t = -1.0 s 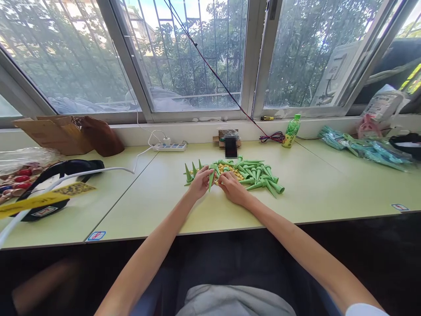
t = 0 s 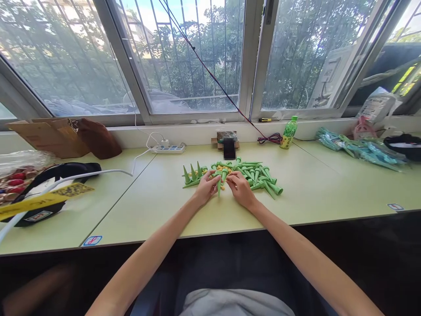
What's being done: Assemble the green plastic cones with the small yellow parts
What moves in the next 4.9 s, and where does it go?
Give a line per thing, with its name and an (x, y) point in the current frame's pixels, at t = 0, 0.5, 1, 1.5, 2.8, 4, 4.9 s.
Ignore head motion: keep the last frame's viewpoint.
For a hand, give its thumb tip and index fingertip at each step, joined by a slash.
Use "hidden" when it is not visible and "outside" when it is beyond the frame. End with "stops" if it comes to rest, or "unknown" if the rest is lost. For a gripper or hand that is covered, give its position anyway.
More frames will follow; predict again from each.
left hand: (223, 176)/(217, 173) (225, 177)/(221, 173) (225, 176)/(220, 175) (226, 176)/(222, 177) (227, 178)/(224, 178) (225, 175)/(221, 177) (229, 179)/(226, 178)

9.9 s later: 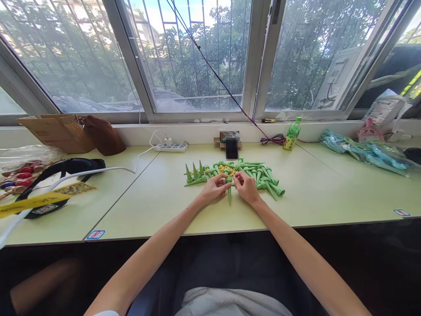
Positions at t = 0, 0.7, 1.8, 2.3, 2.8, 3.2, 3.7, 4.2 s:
green plastic cone: (230, 190) (225, 185) (226, 184) (224, 182) (224, 185) stops
left hand: (233, 185)/(231, 179) (227, 177)/(223, 175) (227, 176)/(223, 175) (227, 175)/(225, 176) (228, 176)/(226, 175) (229, 179)/(228, 177) stops

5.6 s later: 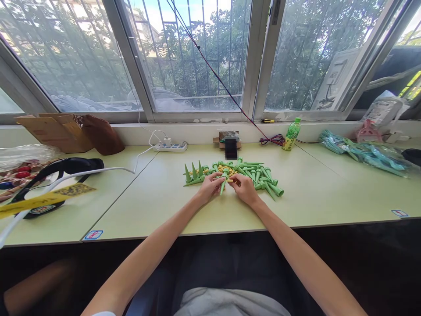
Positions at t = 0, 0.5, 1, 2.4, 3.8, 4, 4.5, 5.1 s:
green plastic cone: (223, 185) (224, 187) (224, 186) (229, 185) (228, 184) (228, 183) (227, 177) (226, 181)
right hand: (229, 182)/(229, 183) (228, 183)/(231, 187) (226, 182)/(231, 188) (229, 176)/(235, 185) (231, 174)/(236, 184) (232, 174)/(237, 185) (231, 174)/(237, 185) (230, 176)/(234, 185)

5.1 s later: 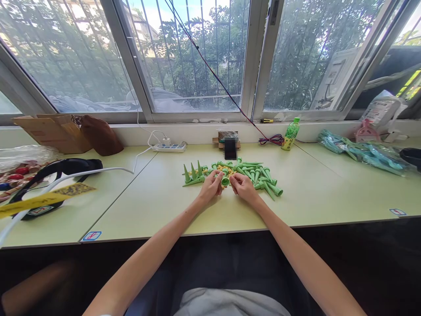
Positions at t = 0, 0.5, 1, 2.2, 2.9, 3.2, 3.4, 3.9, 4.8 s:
left hand: (224, 173)/(224, 177) (229, 182)/(224, 170) (228, 182)/(223, 165) (230, 181)/(226, 179) (231, 181)/(227, 176) (231, 184)/(226, 177) (230, 185)/(227, 176) (228, 182)/(226, 173) (230, 182)/(227, 187)

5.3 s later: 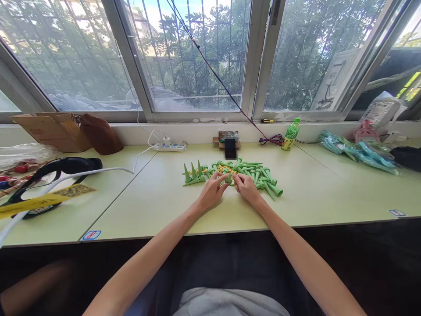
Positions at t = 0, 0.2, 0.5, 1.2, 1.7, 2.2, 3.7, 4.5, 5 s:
left hand: (229, 184)/(231, 178) (228, 178)/(227, 172) (230, 178)/(227, 181) (233, 188)/(227, 178) (231, 186)/(229, 176) (230, 185)/(229, 174) (230, 177)/(223, 190) (233, 187)/(229, 185) (225, 174)/(226, 179)

